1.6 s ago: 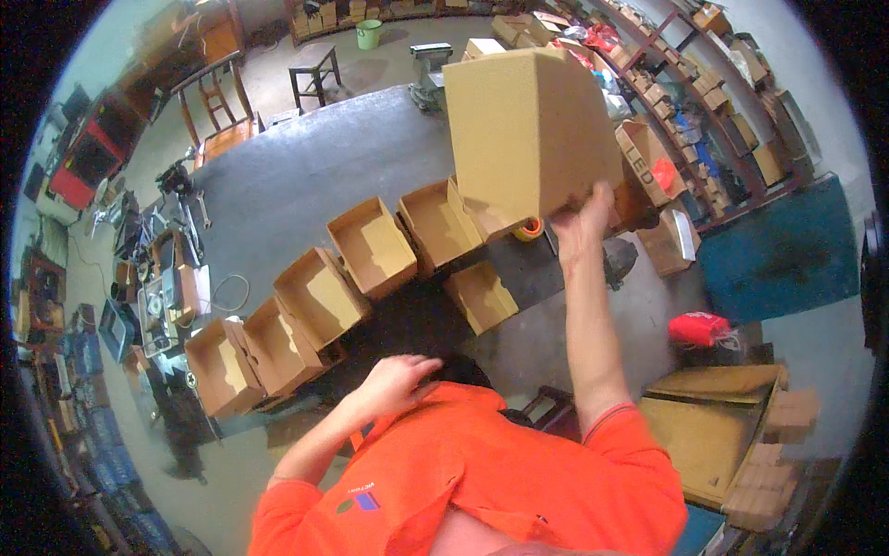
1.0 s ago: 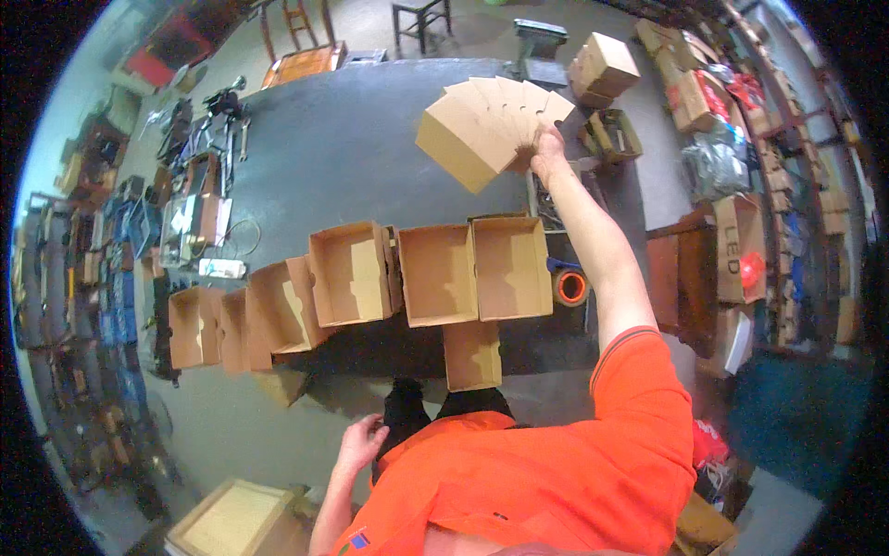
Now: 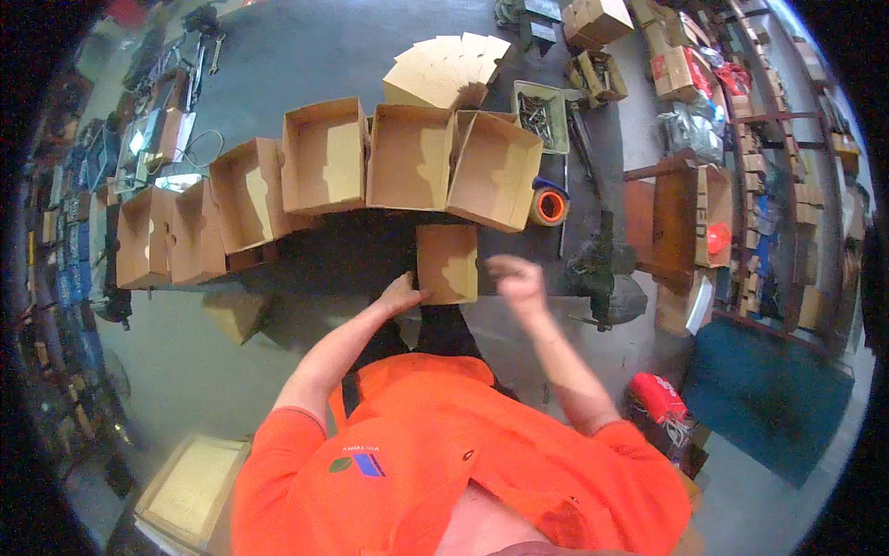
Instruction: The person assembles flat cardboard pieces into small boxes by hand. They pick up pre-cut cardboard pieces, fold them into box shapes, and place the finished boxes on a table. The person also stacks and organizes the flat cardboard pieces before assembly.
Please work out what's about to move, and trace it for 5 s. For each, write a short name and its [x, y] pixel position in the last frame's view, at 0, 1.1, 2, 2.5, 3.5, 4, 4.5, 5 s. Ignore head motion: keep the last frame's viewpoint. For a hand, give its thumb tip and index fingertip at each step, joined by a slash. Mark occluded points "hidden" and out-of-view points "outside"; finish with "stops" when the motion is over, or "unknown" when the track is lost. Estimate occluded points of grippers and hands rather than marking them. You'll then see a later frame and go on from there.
small cardboard box: [446, 264] [439, 269] [418, 262] [416, 249] [429, 267] stops
small cardboard box: hidden [471, 280] [506, 259] [466, 256] [456, 265] [454, 263] [458, 259] [451, 258]
left hand: [432, 292]/[416, 277] [442, 279]/[437, 267] [396, 283]/[383, 269] [410, 275]/[386, 248] [421, 276]/[418, 268] stops
right hand: [503, 283]/[492, 261] [465, 309]/[453, 286] [487, 308]/[486, 290] [453, 303]/[438, 276] [452, 308]/[439, 312] [493, 293]/[488, 284] [451, 212]/[443, 194] [555, 294]/[545, 280]

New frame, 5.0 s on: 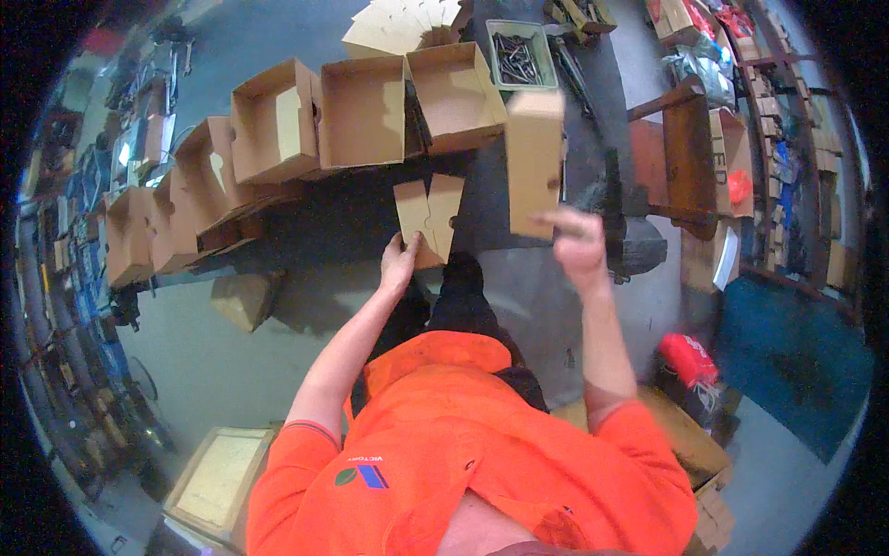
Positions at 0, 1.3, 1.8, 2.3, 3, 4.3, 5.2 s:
small cardboard box: [533, 164] [474, 199] [467, 210] [471, 200] stops
small cardboard box: hidden hidden hidden [468, 76] [505, 198] [500, 195] [495, 198]
left hand: [414, 234]/[408, 234] [432, 221]/[422, 216] [432, 224]/[420, 219] [433, 223]/[420, 221] [432, 217]/[418, 213] stops
right hand: [550, 236]/[534, 219] [491, 191]/[477, 173] [489, 181]/[486, 157] [491, 131]/[480, 114] [492, 246]/[475, 232] [505, 195]/[506, 159] [562, 237]/[555, 219]

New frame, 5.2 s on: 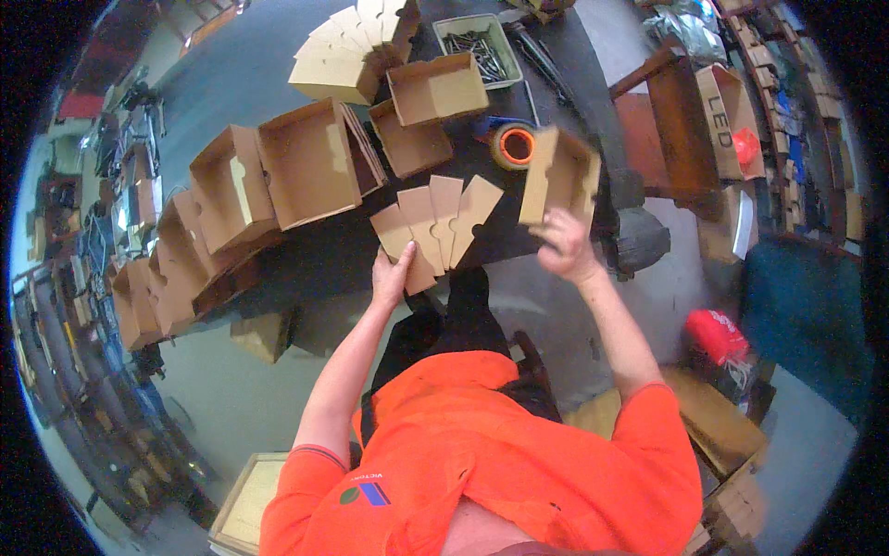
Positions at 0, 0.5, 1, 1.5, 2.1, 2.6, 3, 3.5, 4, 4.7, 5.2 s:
small cardboard box: [397, 243] [394, 243] [396, 243] [396, 246] [392, 247] [396, 248] [402, 252] [405, 258] stops
small cardboard box: [475, 211] [471, 215] [469, 213] [469, 211] [464, 211] [467, 210] [459, 206] [460, 202] [468, 204] [463, 233] [464, 202]
small cardboard box: [560, 181] [536, 222] [504, 216] [494, 220] [486, 218] [489, 216] [485, 211] [485, 207] [492, 208] [479, 233] [489, 206]
small cardboard box: [436, 89] [436, 89] [436, 89] [436, 89] [436, 89] [562, 126] [516, 231] [509, 221] [512, 223] [489, 236] [507, 217]
small cardboard box: [411, 142] [411, 142] [411, 142] [411, 142] [411, 142] [411, 142] [411, 142] [411, 142] [411, 142] [411, 125] [418, 64]
left hand: [412, 244]/[398, 241] [401, 232]/[390, 233] [399, 228]/[390, 228] [400, 229]/[391, 229] [397, 232]/[390, 233] [387, 232]/[366, 223] [398, 220]/[372, 205] [399, 222]/[373, 209] [401, 225]/[376, 214] [402, 227]/[375, 219] [400, 228]/[380, 231]
right hand: [545, 247]/[535, 229] [498, 268]/[503, 255] [472, 258]/[464, 255] [534, 245]/[527, 232] [479, 147]/[473, 128] [541, 203]/[522, 172] [483, 273]/[483, 240] [472, 251]/[467, 254] [549, 210]/[548, 175] [390, 181]/[399, 173] [449, 84]/[435, 88]

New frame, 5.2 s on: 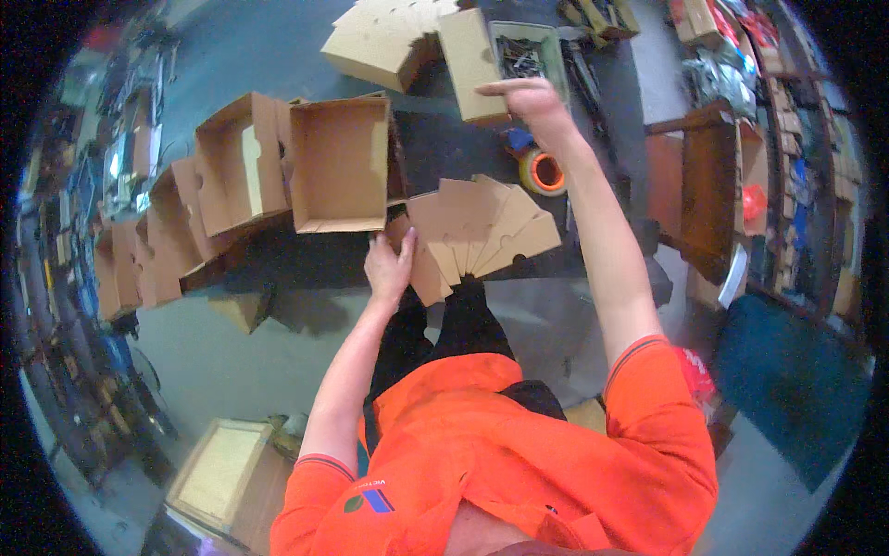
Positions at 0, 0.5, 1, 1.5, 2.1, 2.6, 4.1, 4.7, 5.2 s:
small cardboard box: [418, 264] [413, 267] [411, 275] [412, 274] [411, 280] hidden [416, 278] stops
small cardboard box: [431, 234] [413, 231] [413, 252] [414, 247] [411, 253] hidden [423, 255] hidden hidden
small cardboard box: [454, 220] [428, 211] [418, 225] [424, 215] [421, 218] hidden [429, 238] hidden hidden
small cardboard box: [482, 215] [454, 202] [447, 203] [451, 205] [449, 209] [427, 199] [456, 209] [458, 198] [454, 201]
small cardboard box: [507, 225] [482, 206] [477, 206] [479, 208] [481, 210] [457, 200] [485, 211] stops
small cardboard box: [524, 242] [510, 216] [507, 215] [508, 214] [508, 216] [485, 201] [510, 220] stops
small cardboard box: [474, 67] [565, 267] [528, 236] [527, 238] [515, 237] [506, 209] [532, 234] stops
small cardboard box: hidden hidden hidden hidden hidden hidden [550, 259] [535, 250] [524, 252]
left hand: [412, 232]/[389, 229] [398, 240]/[378, 218] [409, 225]/[384, 203] [395, 218]/[382, 214] [395, 216]/[383, 214] [384, 230]/[375, 218] [438, 195]/[425, 162] [451, 203]/[440, 170] [451, 207]/[439, 174]
right hand: [502, 98]/[484, 96] [530, 300]/[533, 264] [498, 263]/[489, 255] [578, 243]/[580, 220] [533, 216]/[528, 192] [355, 306]/[333, 270] [531, 272]/[529, 248] [506, 264]/[495, 263] [506, 246]/[496, 238]

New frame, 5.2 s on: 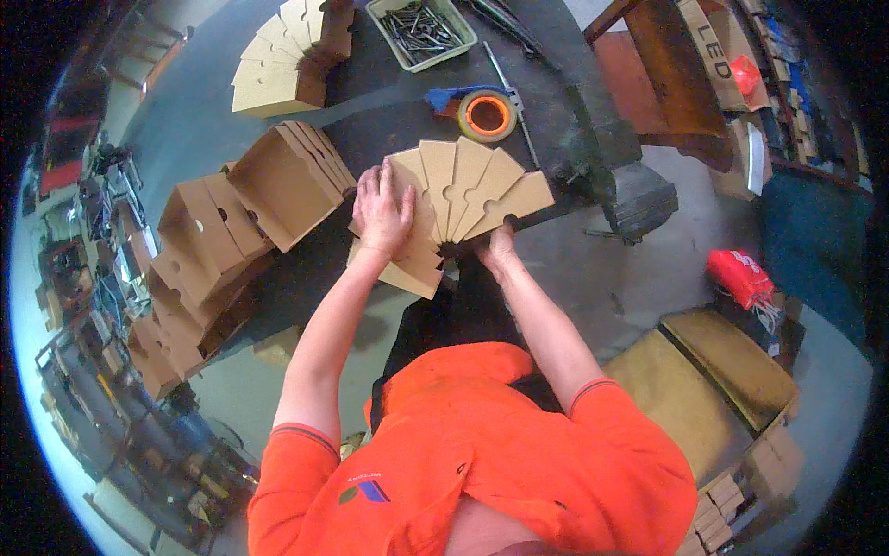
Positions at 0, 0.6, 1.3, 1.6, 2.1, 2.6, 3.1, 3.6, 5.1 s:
fanned stack of nested cardboard boxes: [289, 58] [289, 58] [289, 58] [289, 58] [289, 58] [297, 64] [289, 63] [277, 66] [279, 73]
large cardboard box: [283, 188] [283, 188] [288, 174] [284, 167] outside outside outside [323, 4] [328, 18]
left hand: [411, 188]/[387, 162] [410, 183]/[386, 157] [350, 293]/[348, 284] [342, 285]/[341, 276] [282, 117]/[280, 114] [253, 103]/[245, 126] [238, 100]/[227, 116] [225, 91]/[222, 107] [227, 78]/[218, 94]
right hand: [493, 204]/[482, 199] [503, 232]/[496, 226] [312, 252]/[303, 230] [306, 233]/[299, 210] [374, 58]/[359, 30] [335, 43]/[331, 13] [318, 47]/[316, 22] [327, 38]/[312, 25] [329, 47]/[322, 43]

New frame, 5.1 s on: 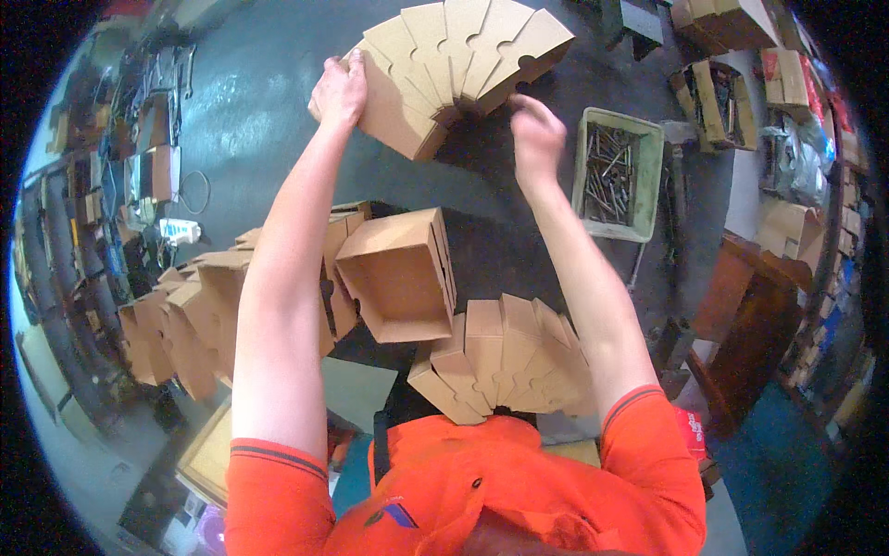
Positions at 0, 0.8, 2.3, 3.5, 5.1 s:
fanned stack of nested cardboard boxes: [421, 79] [422, 72] [430, 60] [432, 66] [446, 52]
large cardboard box: [521, 61] [524, 62] [523, 37] [523, 47] [542, 38]
large cardboard box: [394, 278] [465, 230] [554, 75] [549, 69] [561, 56]
large cardboard box: hidden [414, 261] [454, 230] [454, 230] [602, 92]
left hand: [359, 52]/[334, 58] [380, 49]/[380, 51] [406, 43]/[378, 21] [415, 51]/[387, 29] [437, 82]/[420, 60]
right hand: [511, 118]/[506, 105] [477, 348]/[443, 310] [501, 96]/[489, 78] [610, 82]/[611, 53] [535, 114]/[539, 82]

